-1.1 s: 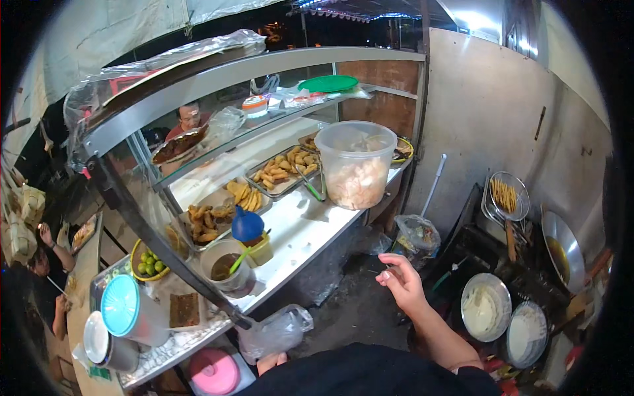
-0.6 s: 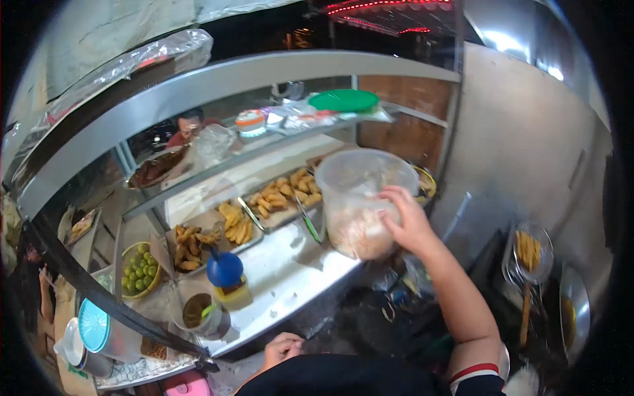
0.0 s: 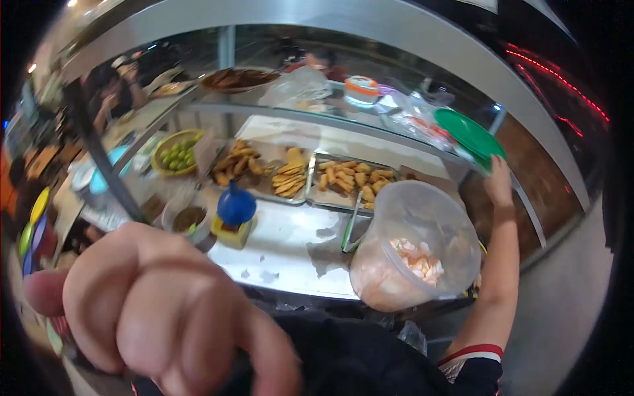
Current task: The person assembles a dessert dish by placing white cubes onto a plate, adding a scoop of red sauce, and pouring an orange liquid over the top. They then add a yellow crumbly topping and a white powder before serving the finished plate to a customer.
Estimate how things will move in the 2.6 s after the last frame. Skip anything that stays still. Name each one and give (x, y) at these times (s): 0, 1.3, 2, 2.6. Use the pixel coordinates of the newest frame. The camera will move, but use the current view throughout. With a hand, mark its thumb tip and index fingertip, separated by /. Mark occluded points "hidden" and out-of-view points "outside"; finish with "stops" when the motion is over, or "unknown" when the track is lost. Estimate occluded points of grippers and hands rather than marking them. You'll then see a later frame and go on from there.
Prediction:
round green plastic lid: (470, 137) (455, 250) (426, 238) (422, 231)
left hand: (52, 256)/(124, 340) (312, 280)/(345, 332) (382, 215)/(381, 190) (422, 270)/(405, 264)
right hand: (498, 180)/(499, 160) (479, 300)/(474, 285) (421, 211)/(416, 191) (402, 223)/(395, 193)

